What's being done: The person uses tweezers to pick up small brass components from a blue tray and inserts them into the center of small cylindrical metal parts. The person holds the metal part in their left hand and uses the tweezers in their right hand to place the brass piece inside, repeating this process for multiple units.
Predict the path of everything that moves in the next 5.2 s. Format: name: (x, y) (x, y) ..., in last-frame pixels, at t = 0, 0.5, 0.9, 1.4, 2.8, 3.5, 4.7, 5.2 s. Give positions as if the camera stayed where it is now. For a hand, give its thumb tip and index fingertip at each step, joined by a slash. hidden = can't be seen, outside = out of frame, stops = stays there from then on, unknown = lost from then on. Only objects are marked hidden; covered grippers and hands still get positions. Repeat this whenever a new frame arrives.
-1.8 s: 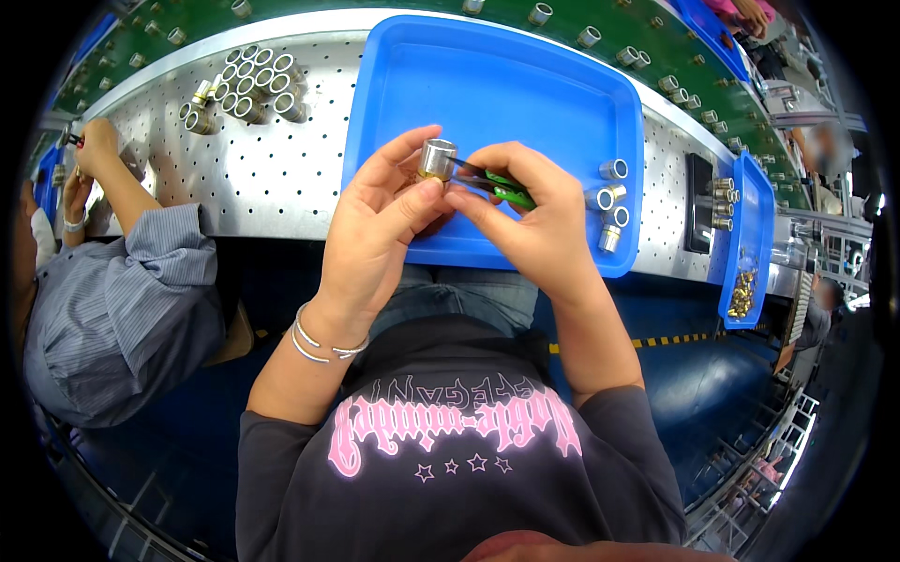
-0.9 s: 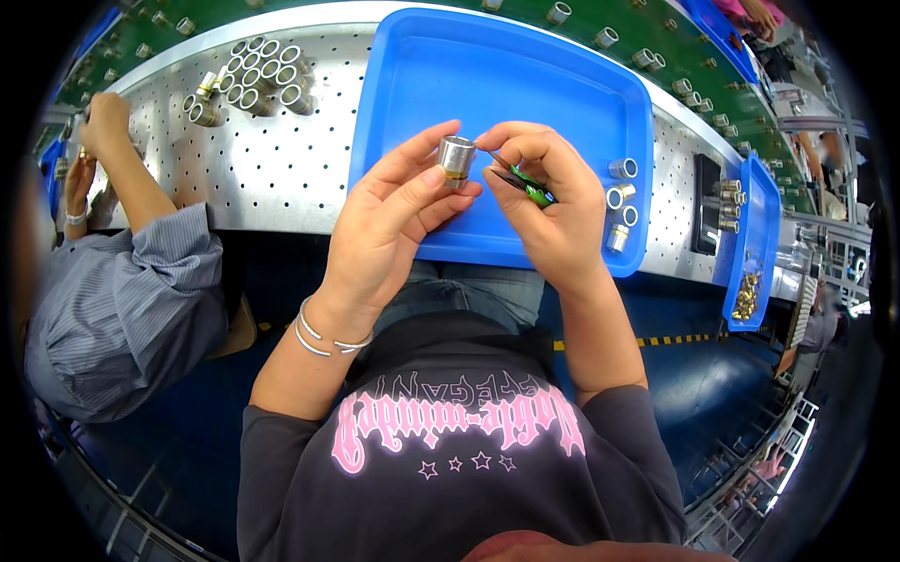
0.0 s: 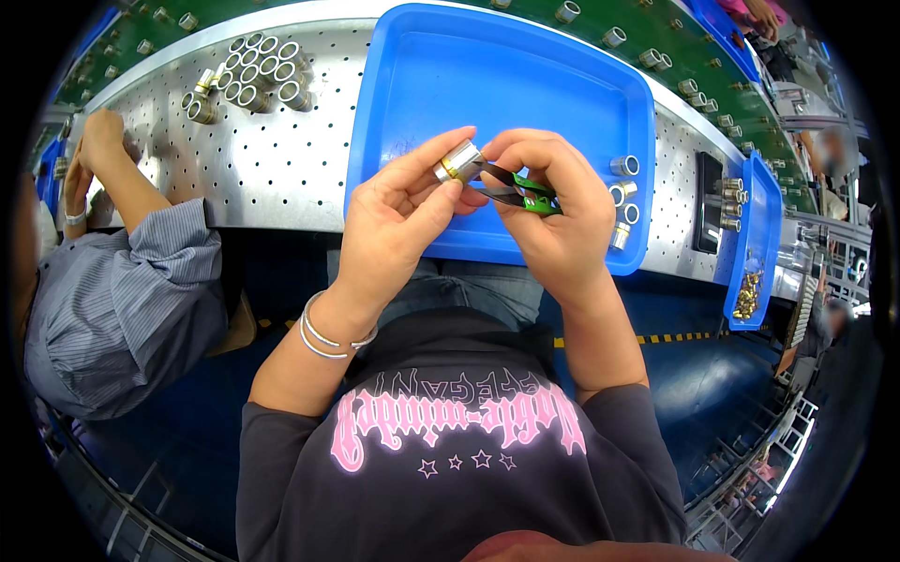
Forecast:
green-handled snips: (517, 191) (548, 190) (546, 176) (547, 175) (535, 193) (548, 2) (465, 188) (560, 194)
metal cylinder with brass ring: (457, 163) (463, 169) (466, 167) (475, 175) (485, 163) outside outside outside
metal cylinder with brass ring: hidden hidden hidden hidden hidden hidden (430, 160) (495, 192)
left hand: (458, 188)/(463, 136) (459, 189)/(469, 137) (463, 188)/(470, 134) (476, 202)/(477, 146) (480, 201)/(456, 132) (355, 111)/(349, 71) (426, 180)/(434, 123) (476, 200)/(486, 163)
right hand: (497, 194)/(504, 162) (509, 178)/(519, 166) (504, 172)/(512, 153) (504, 170)/(514, 145) (505, 198)/(515, 174) (521, 4)/outside (464, 190)/(446, 158) (521, 195)/(513, 183)

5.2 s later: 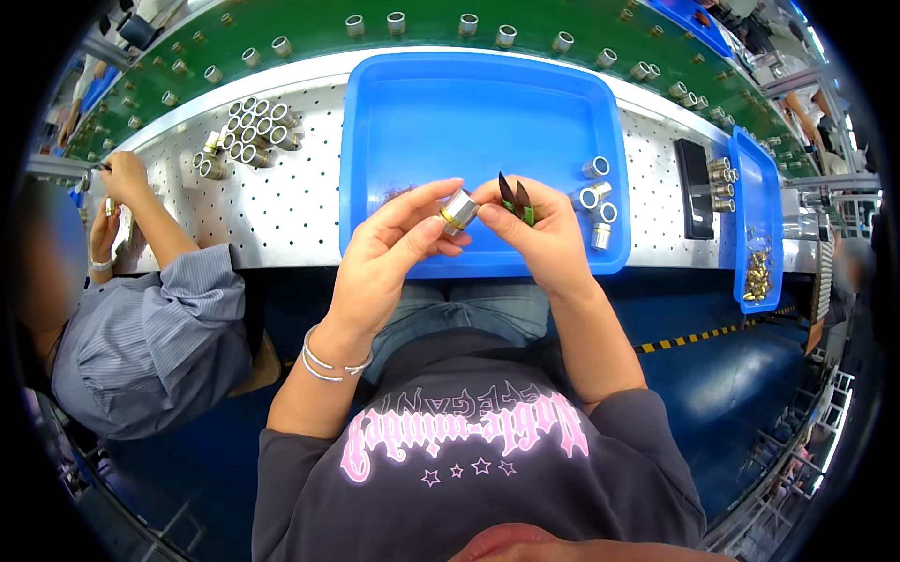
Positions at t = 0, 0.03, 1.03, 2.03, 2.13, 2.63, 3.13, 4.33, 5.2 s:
green-handled snips: (517, 202) (515, 202) (531, 208) (522, 189) (513, 194) (500, 192) (528, 143) (531, 160) (476, 196)
metal cylinder with brass ring: (458, 211) (458, 209) (443, 199) (414, 181) (413, 180) (425, 180) (433, 191) (433, 188) (418, 178)
left hand: (441, 220)/(448, 187) (444, 222)/(448, 185) (451, 228)/(441, 179) (406, 195)/(409, 154) (406, 194)/(407, 152) (424, 204)/(407, 141) (425, 206)/(427, 158) (431, 211)/(430, 163) (415, 198)/(408, 152)
right hand: (481, 210)/(474, 201) (480, 211)/(473, 201) (487, 215)/(499, 181) (476, 200)/(476, 196) (469, 208)/(472, 201) (460, 196)/(476, 171) (490, 156)/(491, 161) (480, 188)/(471, 187) (456, 202)/(459, 182)

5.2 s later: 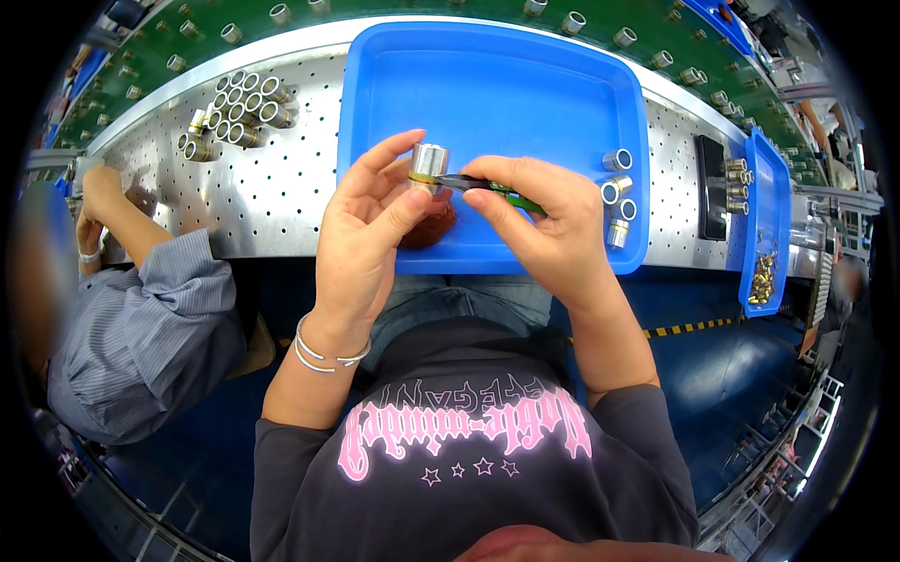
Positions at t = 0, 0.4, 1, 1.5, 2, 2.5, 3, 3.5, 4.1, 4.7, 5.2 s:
green-handled snips: (495, 190) (503, 191) (501, 185) (525, 176) (522, 172) (521, 187) (533, 149) (488, 185) (493, 187) (505, 123) outside
metal cylinder with brass ring: (429, 166) (434, 166) (433, 167) (434, 167) (432, 166) (434, 169) (421, 157) (419, 159) (423, 159) (437, 119) outside
left hand: (426, 190)/(417, 134) (429, 188)/(424, 135) (431, 183)/(423, 132) (417, 177)/(429, 139) (420, 181)/(427, 136) (440, 192)/(441, 140) (428, 180)/(424, 130) (428, 184)/(418, 126) (433, 187)/(421, 127) (404, 173)/(388, 108) (288, 128)/(277, 108)
right hand: (471, 196)/(476, 173) (476, 196)/(481, 170) (471, 193)/(476, 170) (486, 178)/(492, 160) (485, 175)/(488, 153) (500, 184)/(490, 157) (493, 163)/(508, 124) (463, 191)/(469, 168) (467, 190)/(470, 170) (465, 121)/(459, 110) outside

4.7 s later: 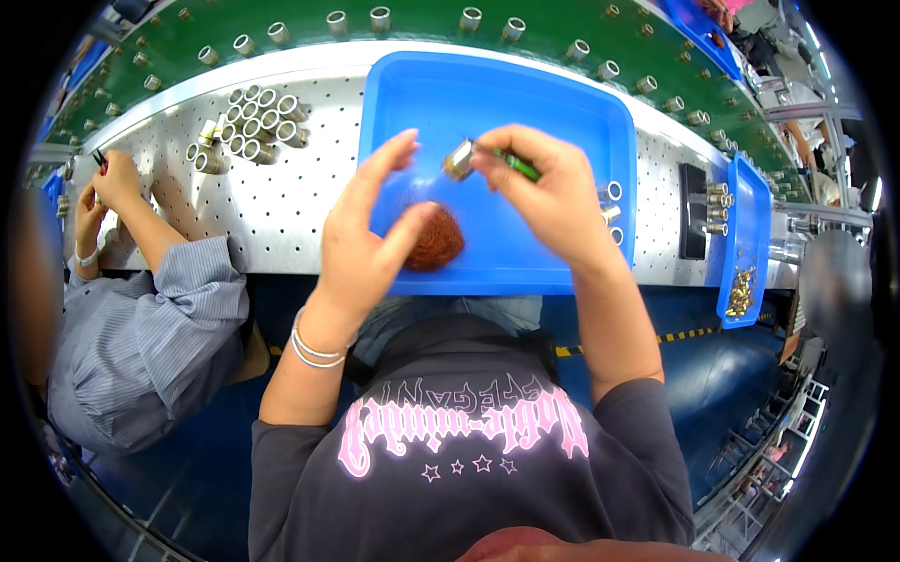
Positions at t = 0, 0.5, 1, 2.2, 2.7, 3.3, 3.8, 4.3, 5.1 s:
green-handled snips: (515, 163) (457, 22) (502, 126) (524, 176) (528, 168) (520, 179) (511, 174) (508, 190) (526, 179)
metal cylinder with brass ring: (460, 160) (439, 22) (463, 19) stops
metal cylinder with brass ring: (291, 133) hidden hidden (474, 166) (471, 164) (462, 163) (462, 165) (460, 164) (439, 152)
left hand: (421, 203)/(410, 142) (301, 145)/(292, 126) (293, 147)/(289, 134) (470, 192)/(456, 123) (459, 192)/(454, 123) (452, 186)/(440, 129) (456, 190)/(442, 131) (450, 182)/(441, 136) (428, 168)/(433, 132)
right hand: (480, 160)/(474, 148) (446, 23)/(449, 18) (465, 134)/(454, 115) (490, 180)/(485, 168) (492, 172)/(498, 154) (488, 182)/(497, 162) (477, 179)/(495, 156) (491, 190)/(494, 170) (481, 184)/(489, 176)

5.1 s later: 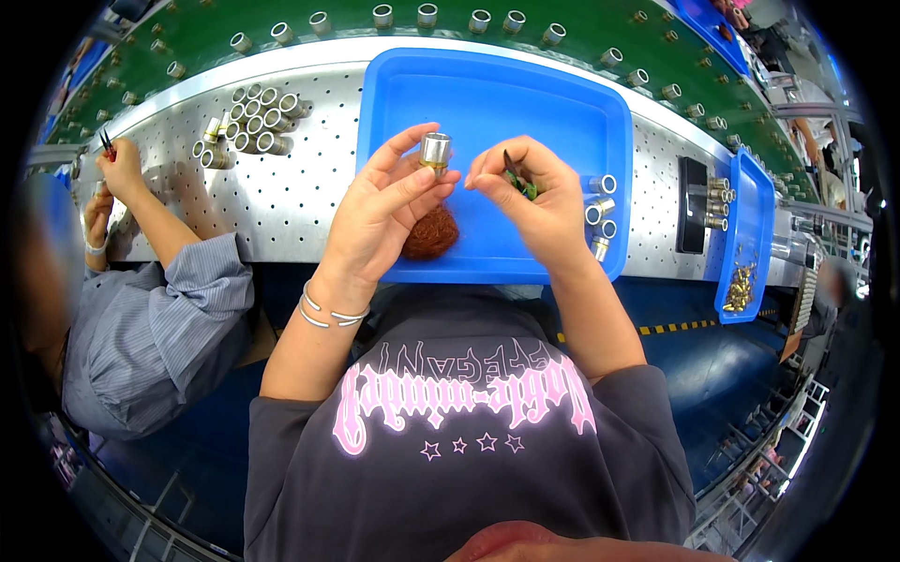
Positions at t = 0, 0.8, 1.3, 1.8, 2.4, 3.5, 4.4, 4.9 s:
green-handled snips: (519, 177) (533, 156) (532, 156) (530, 163) (533, 149) (502, 182) (503, 181) (479, 180)
metal cylinder with brass ring: (435, 152) (471, 180) (455, 161) (449, 160) (454, 172) (444, 161) stops
left hand: (425, 166)/(431, 129) (458, 198)/(457, 135) (447, 173)/(452, 135) (442, 179)/(445, 138) (451, 190)/(452, 147) (443, 182)/(436, 136) (446, 180)/(437, 135) (439, 176)/(434, 131)
right hand: (475, 182)/(483, 174) (498, 164)/(494, 152) (497, 162)/(497, 161) (488, 171)/(492, 173) (489, 156)/(486, 153) (480, 186)/(486, 171) (482, 185)/(488, 170) (462, 187)/(468, 168)

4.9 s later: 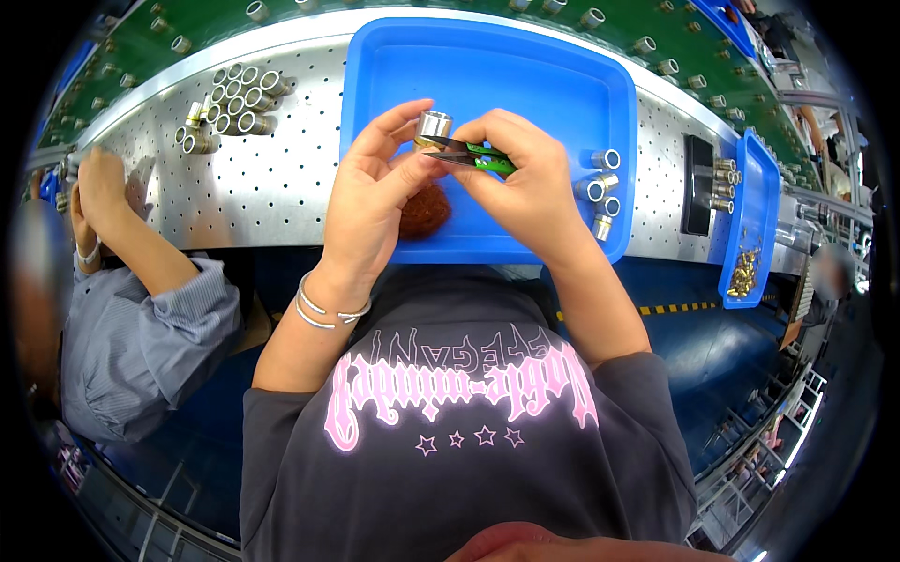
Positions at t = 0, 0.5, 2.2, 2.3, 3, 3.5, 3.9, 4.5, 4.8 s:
green-handled snips: (474, 155) (499, 146) (496, 148) (496, 149) (506, 149) (517, 11) outside (501, 127) (527, 134)
metal cylinder with brass ring: (433, 131) (442, 129) (424, 121) (424, 122) (426, 129) (478, 10) outside outside outside
left hand: (429, 150)/(424, 103) (436, 142)/(439, 104) (432, 142)/(423, 96) (433, 145)/(423, 97) (440, 155)/(430, 103) (319, 102)/(306, 59) (279, 94)/(268, 73) (410, 128)/(418, 109) (434, 147)/(455, 126)
right hand: (455, 162)/(461, 142) (480, 152)/(482, 130) (466, 154)/(469, 131) (467, 153)/(469, 132) (473, 150)/(477, 133) (484, 13)/(484, 9) outside (466, 130)/(454, 115) (487, 136)/(478, 127)

